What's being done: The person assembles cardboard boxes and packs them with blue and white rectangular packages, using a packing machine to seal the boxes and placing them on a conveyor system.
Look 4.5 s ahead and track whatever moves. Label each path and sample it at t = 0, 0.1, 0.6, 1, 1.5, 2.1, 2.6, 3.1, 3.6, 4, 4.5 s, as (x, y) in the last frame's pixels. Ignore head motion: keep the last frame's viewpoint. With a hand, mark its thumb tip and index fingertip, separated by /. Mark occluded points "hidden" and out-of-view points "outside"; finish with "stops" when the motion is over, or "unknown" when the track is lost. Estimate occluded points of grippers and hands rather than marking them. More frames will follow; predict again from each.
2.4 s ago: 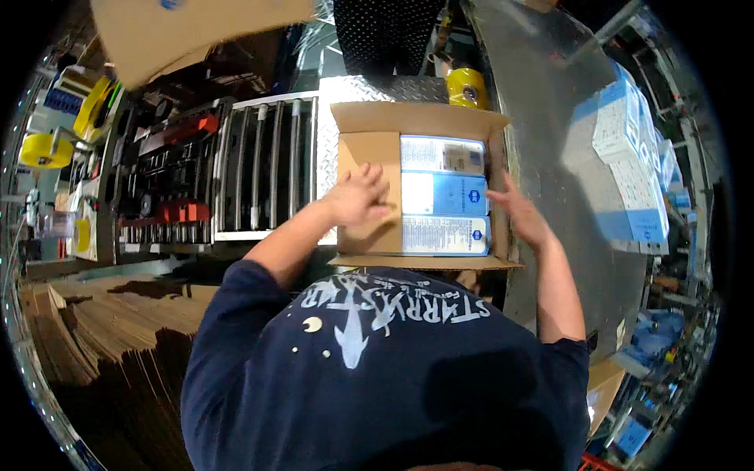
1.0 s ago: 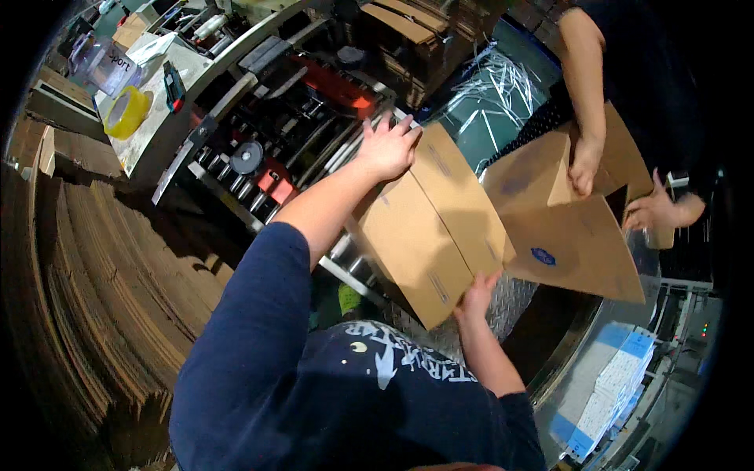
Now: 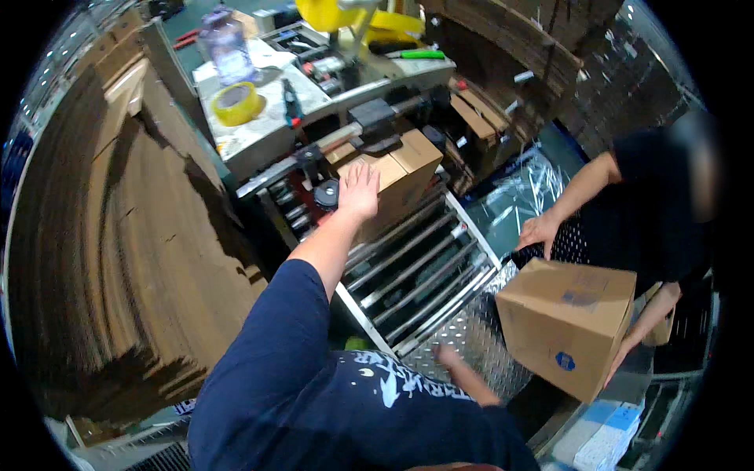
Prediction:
brown cardboard box: hidden hidden hidden hidden hidden outside (551, 463) outside (555, 460) (537, 417) (546, 387)
left hand: (382, 203)/(380, 174) (362, 224)/(357, 193) (27, 270)/(21, 222) unknown
right hand: (433, 347)/(435, 347) (432, 389)/(433, 391) (443, 397)/(444, 391) (436, 430)/(438, 426) (462, 443)/(474, 421) outside/(490, 470) (528, 451)/(535, 454) (503, 449)/(509, 435) (585, 416)/(591, 408) (567, 434)/(577, 427) (531, 426)/(520, 407)

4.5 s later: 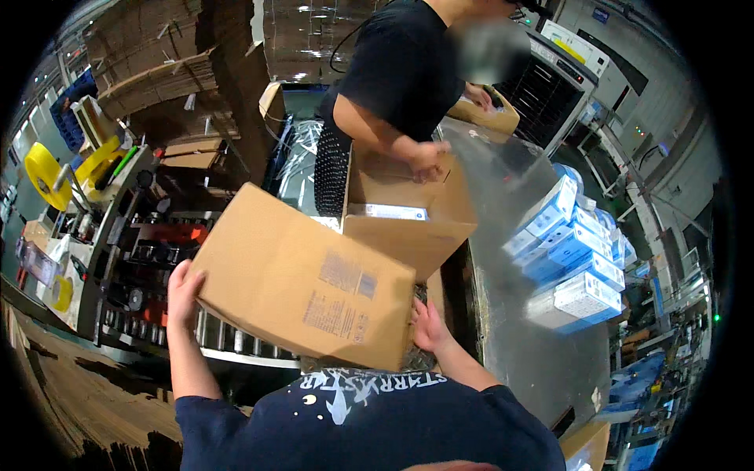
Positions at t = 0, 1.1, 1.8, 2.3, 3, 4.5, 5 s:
brown cardboard box: (306, 277) (380, 307) (368, 293) (367, 337) stops
blue and white package: (577, 303) (577, 303) (583, 291) (537, 321) (517, 299) (389, 260) (412, 295)
blue and white package: hidden (614, 278) (599, 313) (571, 343) (560, 296) (401, 315) (383, 361)
blue and white package: hidden (614, 247) (614, 247) (614, 247) (584, 267) (467, 369) (469, 355)
left hand: (206, 272)/(205, 271) (322, 332)/(328, 305) (319, 324)/(314, 316) (455, 300)/(454, 285) (517, 306)/(517, 272) (389, 289)/(377, 268) (385, 321)/(406, 274)
right hand: (430, 298)/(407, 296) (526, 293)/(528, 281) (562, 281)/(564, 285) (573, 332)/(588, 319) (570, 312)/(579, 288) (470, 396)/(467, 362) (470, 357)/(470, 340)

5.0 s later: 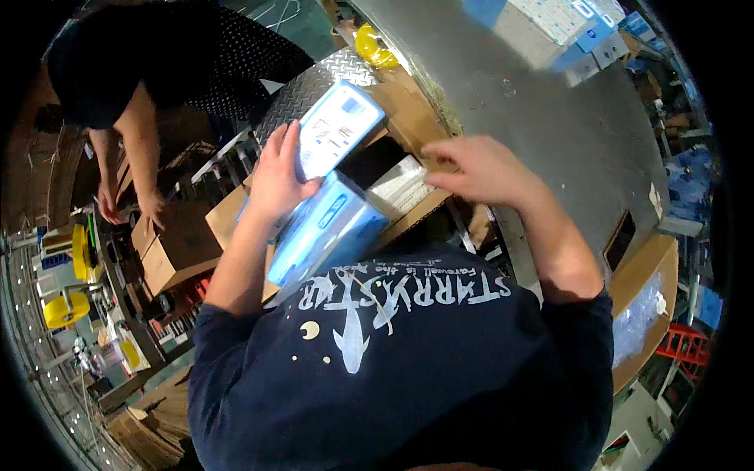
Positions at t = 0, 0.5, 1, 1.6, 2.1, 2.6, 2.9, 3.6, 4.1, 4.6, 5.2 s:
brown cardboard box: (344, 188) (344, 188) (344, 188) (344, 188) (344, 188) (344, 188) (344, 188) (354, 127) (352, 139) (347, 172) (347, 172)
blue and white package: (330, 132) (356, 153) (348, 156) (348, 156) (348, 156) (348, 156) (348, 156) (348, 156) hidden hidden hidden
blue and white package: (330, 226) (338, 227) (311, 211) (309, 192) (362, 171) (392, 172) (381, 145) (381, 145) (381, 145) hidden hidden
blue and white package: (398, 188) (399, 192) (375, 202) (364, 212) (386, 209) (410, 178) (410, 178) (410, 178) hidden hidden hidden
blue and white package: hidden hidden hidden hidden hidden outside outside (529, 15) (497, 21) (478, 91) (232, 36)
blue and white package: hidden hidden hidden hidden hidden outside outside outside outside (517, 99) (364, 24)
blue and white package: hidden hidden hidden hidden hidden outside outside outside outside (572, 106) (480, 84)
left hand: (314, 177)/(295, 119) (349, 168)/(349, 142) (297, 259)/(308, 224) (330, 205)/(341, 170) (318, 228)/(310, 202) (330, 220)/(340, 182) (368, 174)/(362, 164) (339, 41)/(334, 32) (385, 56)/(384, 45) (499, 105)/(488, 62) outside
right hand: (429, 182)/(430, 154) (419, 220)/(404, 194) (400, 205)/(365, 213) (360, 244)/(344, 239) (424, 207)/(418, 200) (564, 137)/(563, 119) (562, 23)/(571, 2) (575, 17)/(578, 10) (566, 14)/(572, 6) (596, 130)/(596, 113) (504, 180)/(488, 129)

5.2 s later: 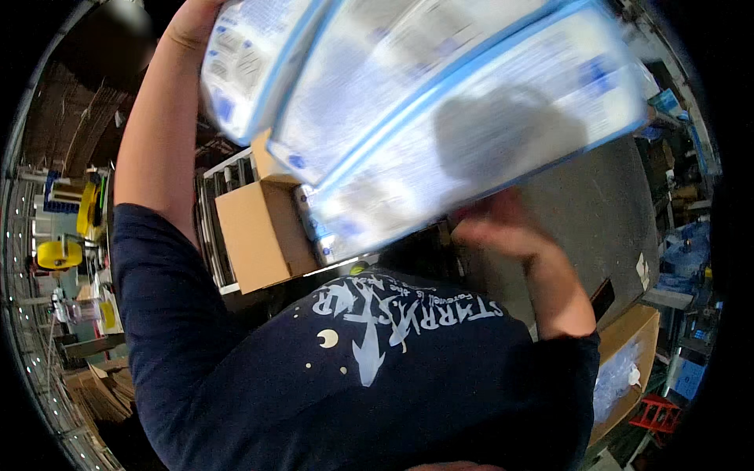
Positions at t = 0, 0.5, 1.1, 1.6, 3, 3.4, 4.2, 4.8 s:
brown cardboard box: (283, 224) (283, 224) (283, 224) (283, 224) (274, 219) (271, 214) stops
blue and white package: (257, 65) (354, 176) (319, 182) (305, 193) stops
blue and white package: (377, 71) (358, 215) (326, 217) (334, 228) stops
blue and white package: (471, 141) (370, 241) (349, 241) (351, 267) stops
left hand: (271, 26)/(301, 22) (331, 203)/(339, 154) (336, 203)/(330, 174) (420, 244)/(430, 227) (283, 229)/(280, 222) (297, 224)/(295, 216) (281, 208)/(263, 204) (284, 288)/(277, 242)
right hand: (457, 232)/(458, 184) (462, 267)/(469, 242) (552, 356)/(557, 352) (435, 236)/(433, 228) (395, 185)/(401, 152) (390, 170)/(381, 144) (382, 169)/(372, 144) (322, 199)/(315, 190)

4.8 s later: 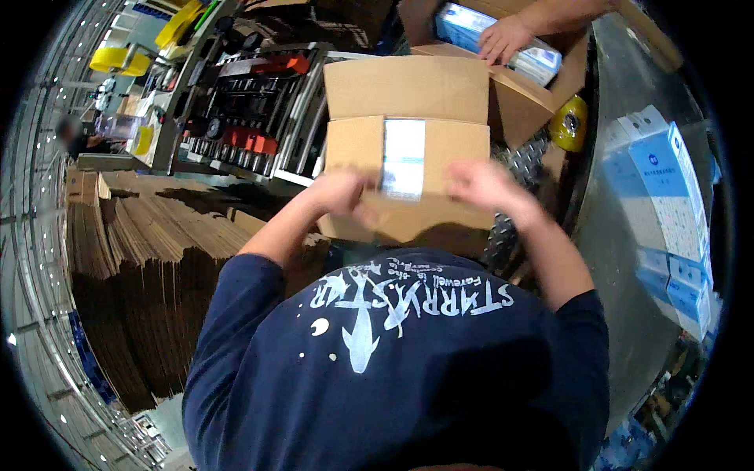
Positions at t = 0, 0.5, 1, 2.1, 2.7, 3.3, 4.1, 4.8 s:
brown cardboard box: (406, 159) (419, 142) (383, 134) (249, 79) (193, 122) hidden hidden hidden
brown cardboard box: hidden hidden hidden hidden (77, 284) (81, 317) (197, 335) (387, 155)
left hand: (363, 238)/(384, 185) (362, 178)/(347, 137) (361, 99)/(372, 90) (259, 100)/(251, 86) (224, 210)/(220, 194) (85, 304)/(74, 303) (63, 291)/(74, 255) (346, 62)/(340, 45)
right hand: (460, 184)/(457, 167) (526, 96)/(513, 98) (468, 165)/(507, 166) (331, 139)/(338, 134) (420, 213)/(421, 205) (416, 275)/(418, 264) (515, 332)/(539, 314) (501, 243)/(514, 244)

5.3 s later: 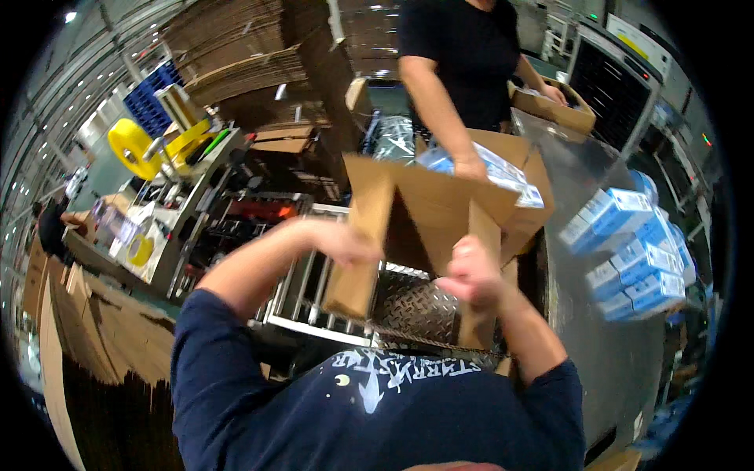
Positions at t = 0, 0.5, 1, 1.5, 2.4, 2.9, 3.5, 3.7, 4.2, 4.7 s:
brown cardboard box: (418, 247) (433, 268) (480, 295) (392, 248) (444, 302) (454, 273) stops
blue and white package: hidden (601, 213) (601, 213) (601, 213) (607, 210) (594, 220) (583, 256) (582, 256) (574, 274) (565, 229)
blue and white package: hidden (626, 261) (626, 261) (626, 261) (626, 261) (626, 261) (581, 279) (581, 277) (567, 313) (592, 276)
blue and white package: hidden (644, 290) (644, 290) (644, 290) (644, 290) (644, 290) (646, 296) (640, 294) (606, 330) (635, 305)
left hand: (377, 261)/(368, 262) (405, 298)/(410, 247) (396, 297)/(403, 305) (341, 283)/(350, 260) (400, 329)/(399, 305) (522, 254)/(525, 232) (590, 269)/(577, 239) (590, 266)/(577, 237) (584, 282)/(578, 268) (559, 277)/(567, 254)
right hand: (443, 287)/(460, 282) (505, 193)/(506, 169) (571, 282)/(571, 272) (508, 266)/(492, 256) (579, 234)/(584, 218) (589, 244)/(593, 236) (656, 265)/(662, 265) (639, 280)/(644, 278) (625, 330)/(616, 325) (606, 328)/(618, 304)

